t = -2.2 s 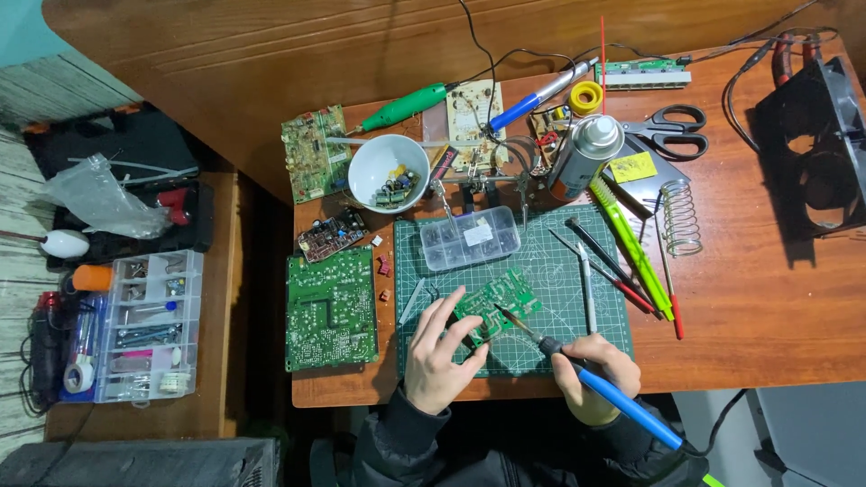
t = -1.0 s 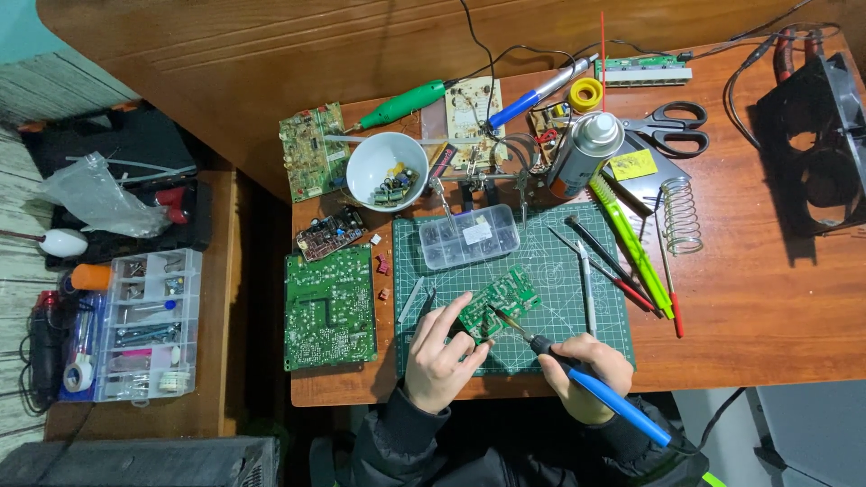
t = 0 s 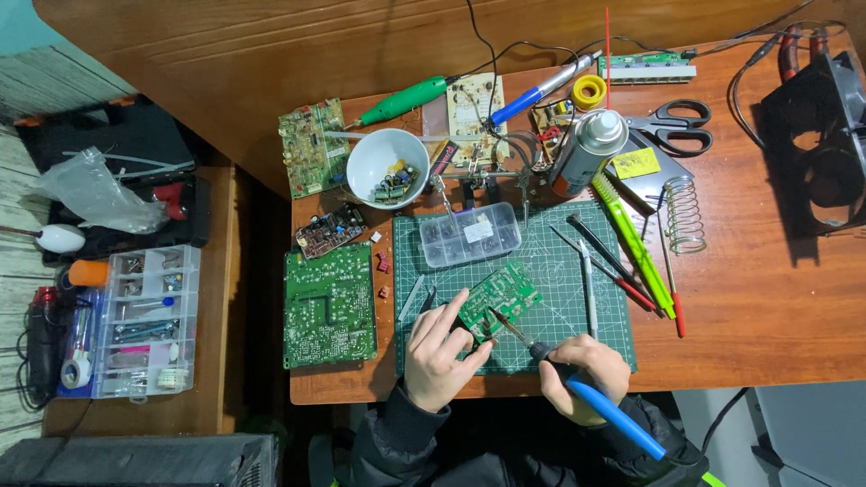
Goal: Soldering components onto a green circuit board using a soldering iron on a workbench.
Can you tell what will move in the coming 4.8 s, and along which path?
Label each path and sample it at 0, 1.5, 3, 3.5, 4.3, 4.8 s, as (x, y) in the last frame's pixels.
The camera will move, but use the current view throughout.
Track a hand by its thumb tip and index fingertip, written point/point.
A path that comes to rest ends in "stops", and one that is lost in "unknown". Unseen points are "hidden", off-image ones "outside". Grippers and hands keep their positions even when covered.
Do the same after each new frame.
left hand: (486, 335)/(465, 351) (484, 333)/(465, 350) (485, 334)/(476, 320) stops
right hand: (541, 362)/(552, 360) (547, 363)/(559, 373) (536, 367)/(548, 373) stops

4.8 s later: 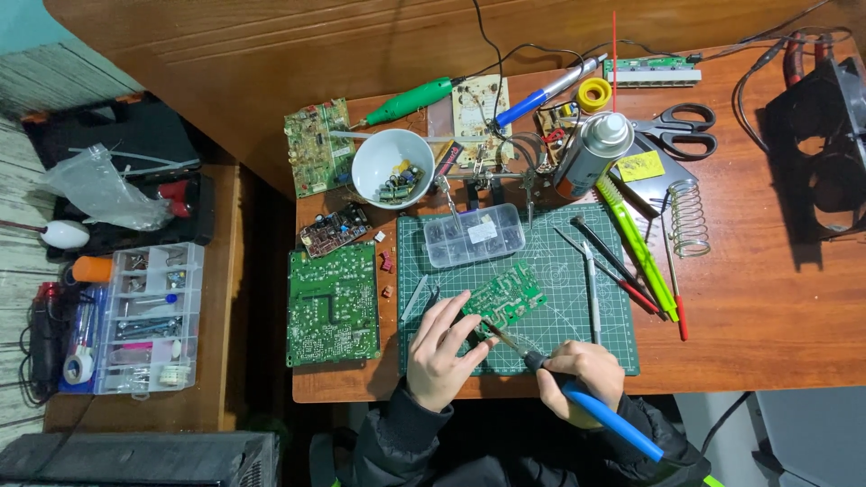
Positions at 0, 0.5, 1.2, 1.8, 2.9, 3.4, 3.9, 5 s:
right hand: (537, 369)/(548, 372) (540, 367)/(550, 372) (547, 359)/(554, 366) (548, 356)/(556, 365) (549, 352)/(558, 360) (550, 349)/(560, 366) (553, 349)/(566, 374) (556, 352)/(569, 372)

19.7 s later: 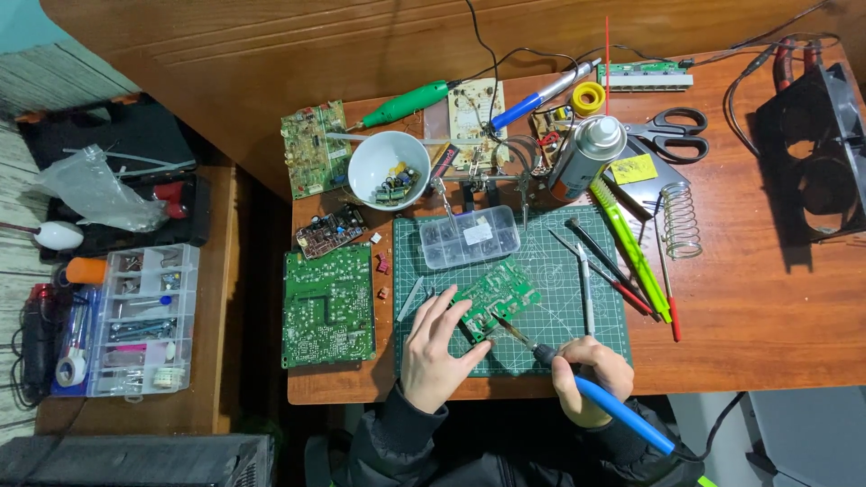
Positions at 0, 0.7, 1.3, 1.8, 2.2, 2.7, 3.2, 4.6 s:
small green circuit board: (494, 300) (509, 305) stops
left hand: (485, 341)/(470, 305) (491, 343)/(466, 335) (490, 342)/(471, 297) (488, 340)/(468, 331) (488, 338)/(472, 329) (489, 337)/(466, 335) stops
right hand: (555, 353)/(560, 367) (547, 362)/(551, 367) stops

